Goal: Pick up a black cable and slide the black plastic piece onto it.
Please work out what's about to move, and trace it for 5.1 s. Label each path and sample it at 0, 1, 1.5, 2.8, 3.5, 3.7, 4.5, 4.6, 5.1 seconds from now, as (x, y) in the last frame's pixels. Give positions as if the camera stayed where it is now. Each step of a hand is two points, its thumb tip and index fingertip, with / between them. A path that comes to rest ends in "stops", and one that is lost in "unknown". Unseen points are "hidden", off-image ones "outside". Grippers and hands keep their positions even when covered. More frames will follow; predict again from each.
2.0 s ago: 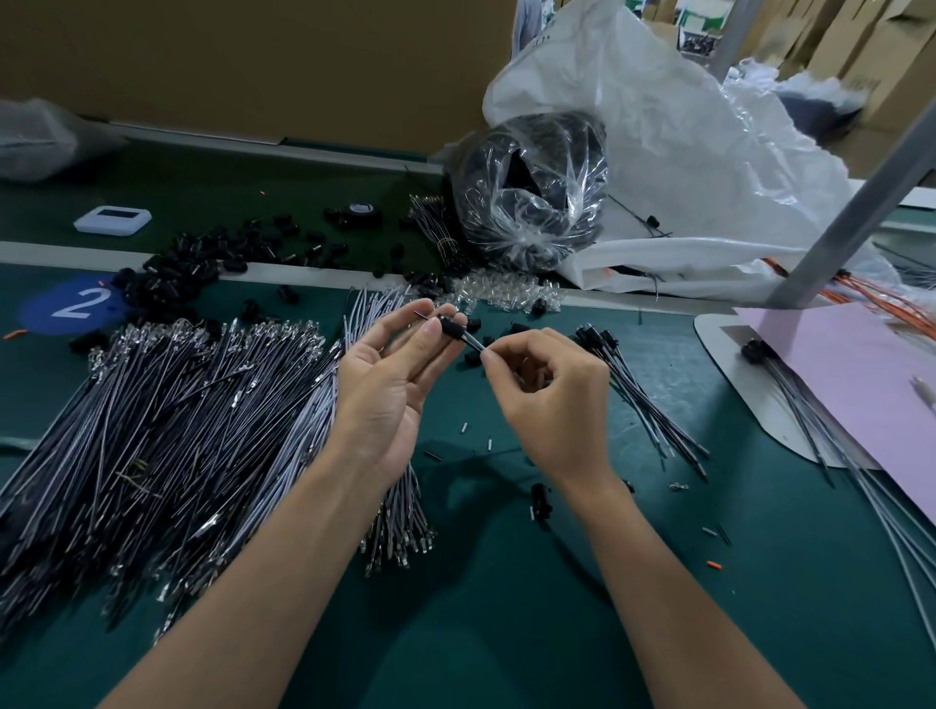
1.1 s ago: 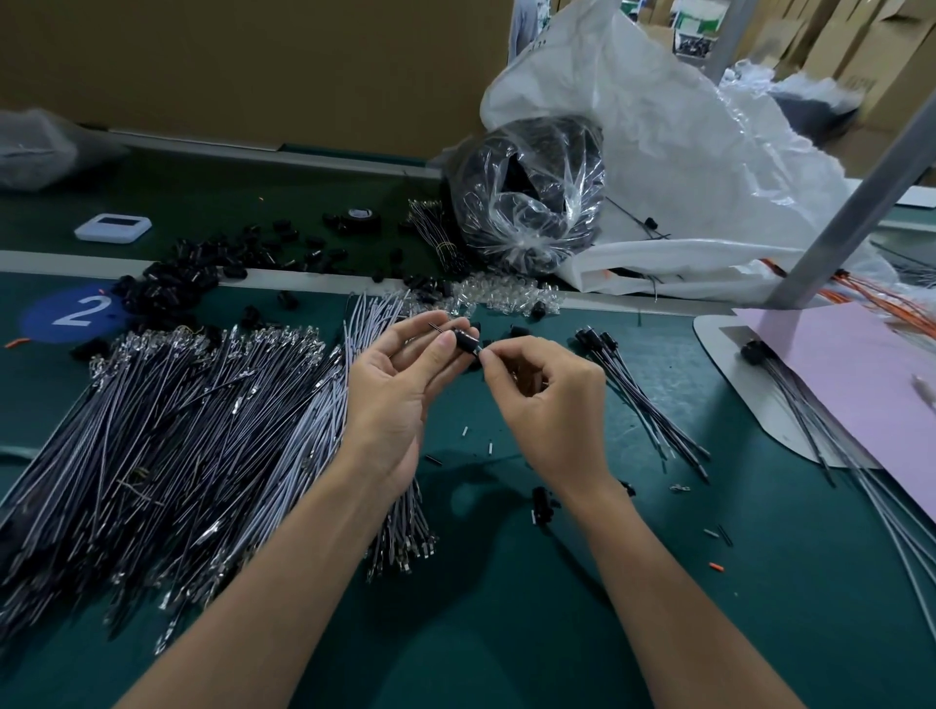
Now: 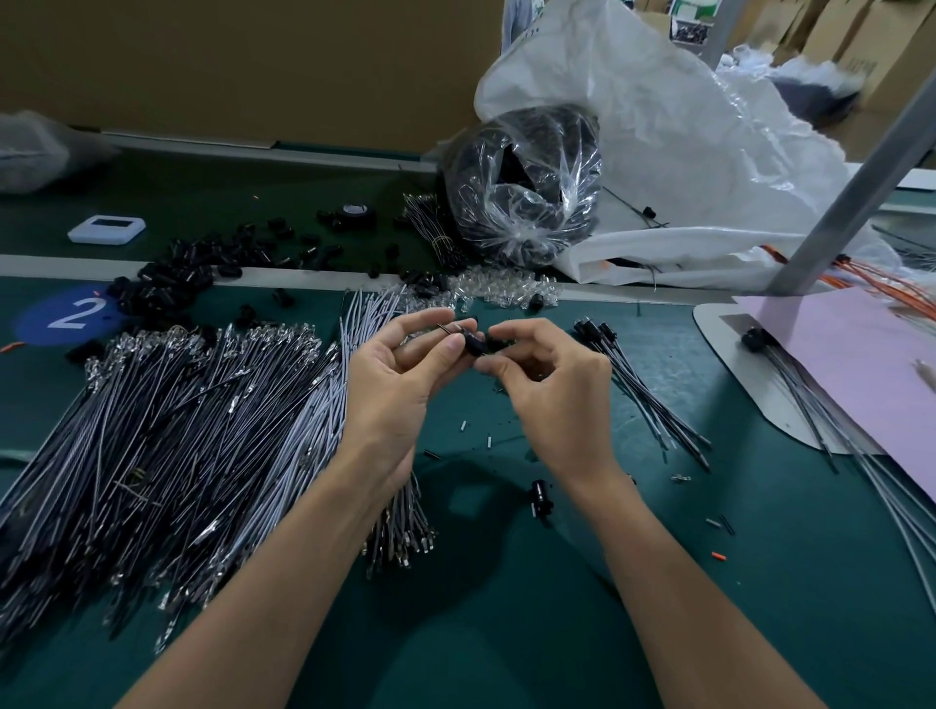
black plastic socket: (475, 344) (473, 340) (478, 342) (526, 305) (462, 337) (448, 338) (438, 344) (438, 344) (430, 340)
black cable: (456, 332) (452, 329) (453, 333) (551, 387) (476, 372) (467, 369) (455, 368) stops
white cable: (494, 352) (487, 347) (453, 327) (550, 387) (474, 393) (471, 397) (460, 388) (460, 389) (448, 382)
left hand: (461, 340)/(452, 315) (457, 338)/(453, 309) (462, 342)/(460, 314) (432, 311)/(448, 314) (456, 327)/(464, 311) (441, 311)/(448, 290) (425, 316)/(416, 308) (423, 314)/(413, 308) (414, 313)/(403, 305)
right hand: (479, 354)/(490, 332) (495, 339)/(493, 341) (486, 350)/(490, 318) (537, 312)/(531, 287) (456, 361)/(450, 361) (450, 367)/(447, 368) (451, 375)/(453, 373) (453, 375)/(452, 374) (448, 381)/(450, 381)

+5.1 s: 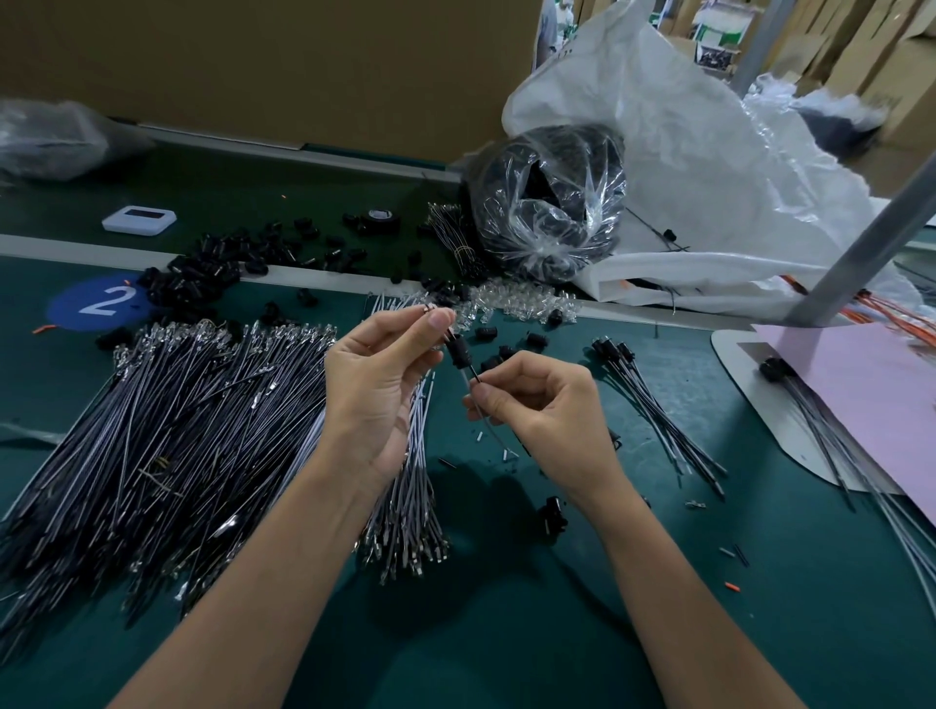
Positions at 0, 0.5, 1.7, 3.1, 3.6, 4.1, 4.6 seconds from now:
black plastic socket: (458, 351) (460, 353) (487, 357) (479, 357) (474, 364) (478, 359) (487, 331)
black cable: (477, 379) (478, 378) (495, 377) (497, 407) (486, 386) (489, 384) (496, 376)
white cable: (472, 393) (475, 392) (492, 380) (504, 422) (483, 388) (486, 386) (493, 379)
left hand: (446, 323)/(435, 315) (443, 320)/(437, 315) (490, 347)/(487, 333) (471, 337)/(473, 332) (473, 343)/(472, 342) (472, 339)/(475, 334) (502, 349)/(511, 334)
right hand: (470, 392)/(473, 392) (473, 392)/(478, 392) (483, 375)/(481, 370) (477, 374)/(477, 374) (470, 380)/(466, 370) (476, 375)/(475, 381) (485, 365)/(486, 374)

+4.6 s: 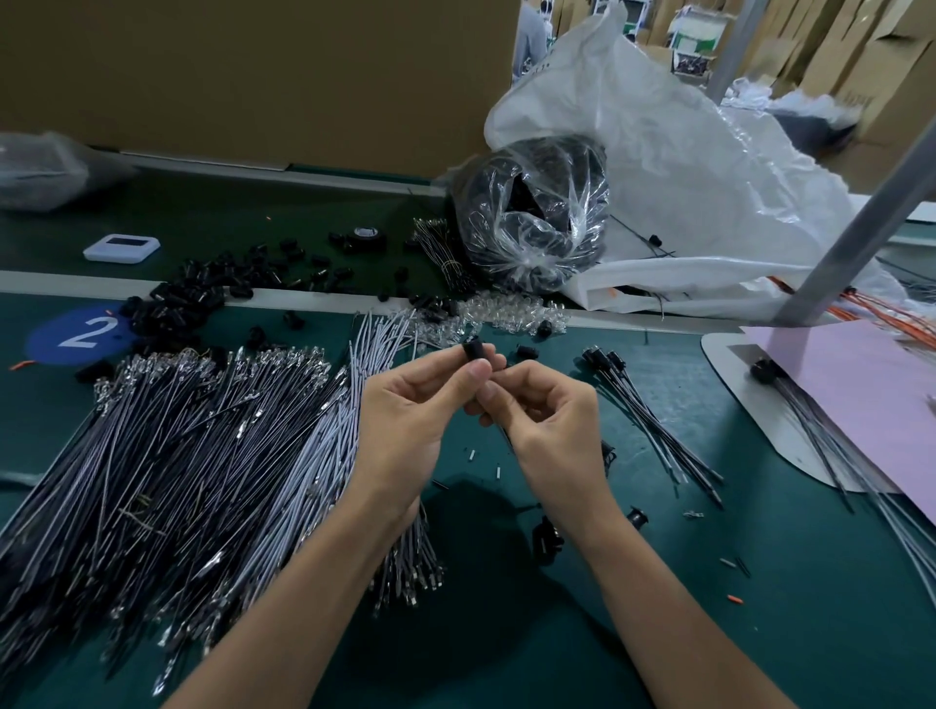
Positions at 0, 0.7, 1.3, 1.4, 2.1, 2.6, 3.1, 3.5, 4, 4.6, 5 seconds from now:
black plastic socket: (472, 349) (458, 343) (476, 352) (475, 352) (472, 352) (473, 365) (482, 368) (468, 354) (450, 355) (380, 342) (412, 349)
black cable: (484, 395) (465, 390) hidden hidden hidden hidden (478, 430) (479, 434) (428, 426) (372, 418) (393, 408)
white cable: (481, 398) (465, 392) hidden hidden hidden (489, 445) (473, 437) (482, 444) (430, 442) (374, 441) (390, 414)
left hand: (488, 368)/(497, 352) (469, 359)/(482, 347) (491, 377)/(497, 356) (489, 376)/(495, 355) (483, 376)/(491, 360) (502, 377)/(502, 345) (510, 384)/(507, 342) (487, 373)/(499, 356) (460, 366)/(489, 366) (375, 332)/(404, 342) (411, 348)/(432, 350)
right hand: (473, 383)/(473, 392) (450, 393)/(459, 415) (465, 385)/(470, 404) (464, 385)/(470, 407) (461, 397)/(479, 420) (475, 378)/(477, 396) (477, 385)/(462, 380) (470, 387)/(457, 383) (459, 397)/(448, 389) (454, 368)/(422, 353) (444, 358)/(442, 365)

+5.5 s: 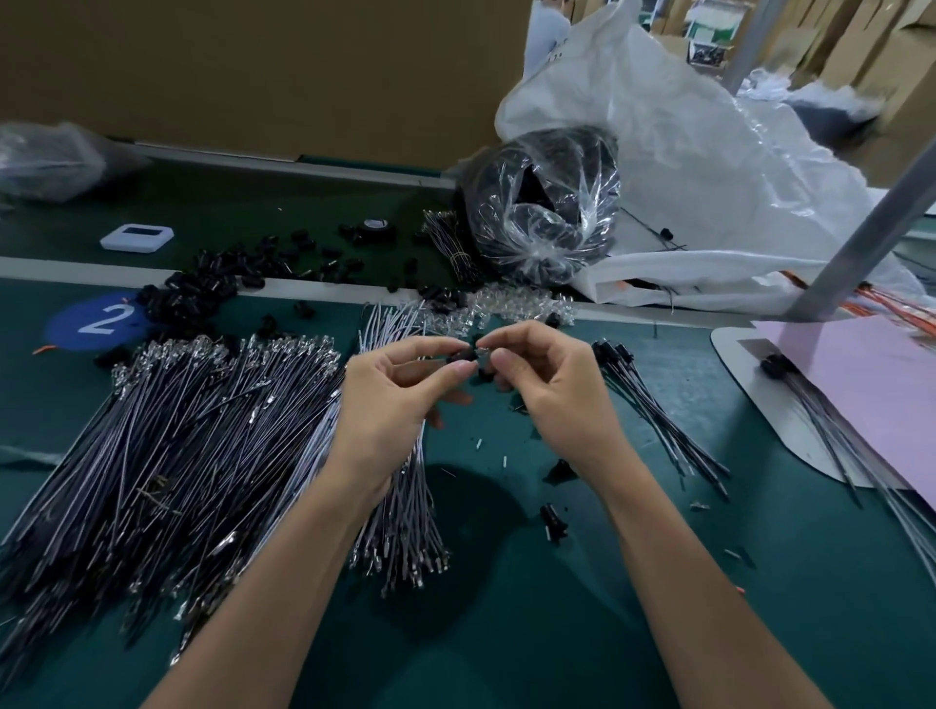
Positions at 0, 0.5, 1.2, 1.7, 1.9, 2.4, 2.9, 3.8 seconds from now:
black plastic socket: (462, 358) (478, 366) (492, 380) (497, 385) (497, 388) (505, 372) stops
black cable: (409, 383) (438, 376) hidden hidden hidden hidden hidden hidden
white cable: (407, 386) (434, 379) hidden hidden hidden hidden hidden hidden
small clear bulb: (481, 351) (500, 361) (506, 373) (508, 381) (508, 383) (517, 366) stops
left hand: (475, 367)/(471, 349) (492, 377)/(486, 357) (501, 397)/(495, 383) (499, 395)/(503, 375) (497, 398)/(505, 375) (500, 383)/(513, 367) (500, 384)/(504, 359) (495, 381)/(511, 366)
right hand: (495, 355)/(479, 350) (506, 358)/(500, 353) (506, 367)/(503, 367) (503, 382)/(501, 373) (502, 387)/(501, 375) (530, 347)/(501, 346) (515, 368)/(515, 365) (510, 364)/(507, 360)

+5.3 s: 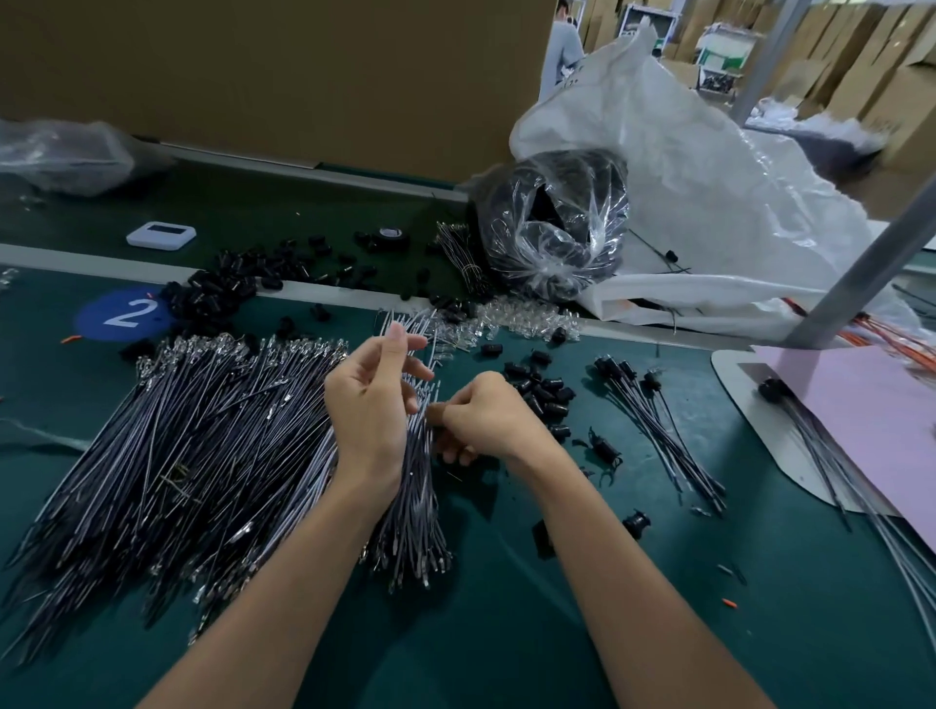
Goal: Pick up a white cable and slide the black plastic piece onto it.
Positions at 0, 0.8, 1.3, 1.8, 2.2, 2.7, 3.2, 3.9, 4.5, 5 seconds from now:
white cable: (427, 421) (556, 414) (552, 411) (530, 411) (564, 396) (579, 391) (528, 362) (522, 364) (518, 364) (509, 371)
black cable: hidden hidden hidden (512, 404) (563, 399) (579, 399) (519, 366) (512, 370) (506, 371) (504, 370)
black plastic socket: hidden hidden hidden hidden hidden (504, 371) (462, 341) (465, 343) (464, 341) (493, 360)
left hand: (394, 323)/(427, 344) (327, 382)/(322, 350) (363, 336)/(373, 321) (497, 436)/(523, 438) (482, 407)/(529, 398) (497, 376)/(500, 353) (461, 354)/(465, 334) (467, 347)/(464, 330) (465, 346)/(462, 326) (494, 367)/(492, 350)
right hand: (428, 409)/(435, 441) (534, 366)/(530, 366) (529, 365)/(526, 366) (524, 367)/(515, 370) (555, 358)/(552, 357) (577, 355)/(574, 356) (524, 366)/(524, 368) (518, 367)/(518, 369) (515, 367)/(513, 368) (504, 371)/(507, 366)

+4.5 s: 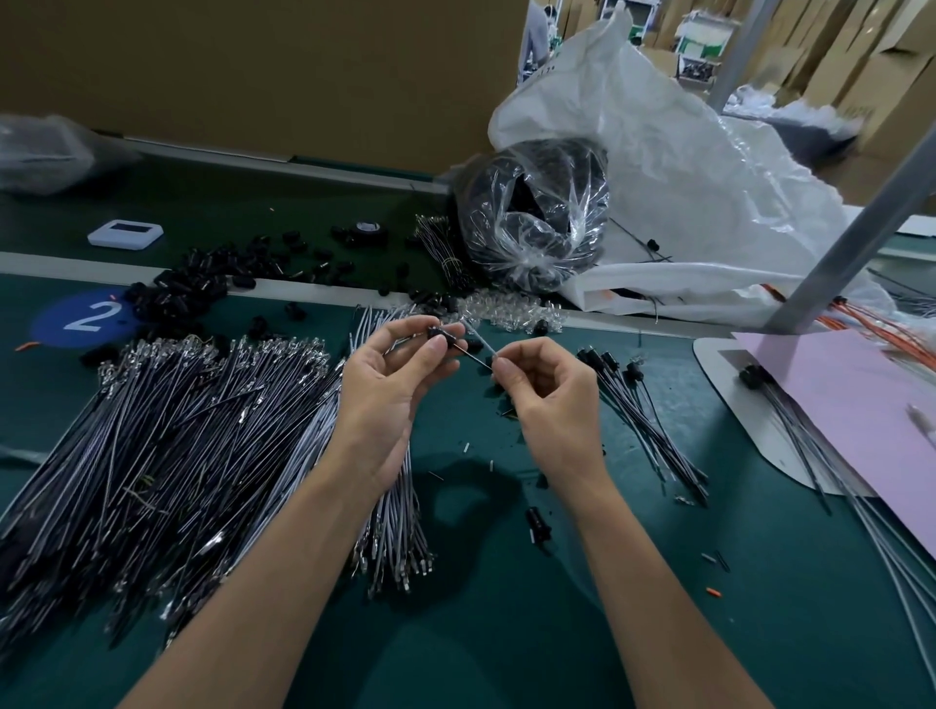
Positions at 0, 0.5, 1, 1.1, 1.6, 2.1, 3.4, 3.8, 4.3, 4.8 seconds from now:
white cable: (497, 358) (488, 365) (484, 367) (486, 367) (482, 369) (485, 368) (453, 328) (454, 328) (507, 434) (464, 390)
black cable: (484, 365) (482, 365) (473, 368) (472, 368) (473, 368) (483, 371) (453, 323) (454, 323) (510, 434) (473, 384)
black plastic socket: (440, 336) (471, 355) (431, 341) (424, 337) (432, 341) (471, 362) (527, 333) (532, 333) (489, 348) (445, 342)
left hand: (441, 341)/(438, 321) (472, 362)/(470, 345) (418, 339)/(419, 329) (411, 336)/(413, 326) (419, 338)/(419, 326) (456, 358)/(453, 342) (384, 320)/(390, 317) (376, 317)/(386, 319) (489, 359)/(494, 342) (444, 337)/(453, 325)
right hand: (494, 362)/(492, 362) (483, 366)/(486, 361) (485, 369)/(488, 373) (488, 369)/(490, 375) (483, 373)/(486, 376) (481, 371)/(484, 369) (532, 338)/(533, 331) (537, 332)/(540, 335) (501, 343)/(499, 337) (456, 376)/(442, 388)

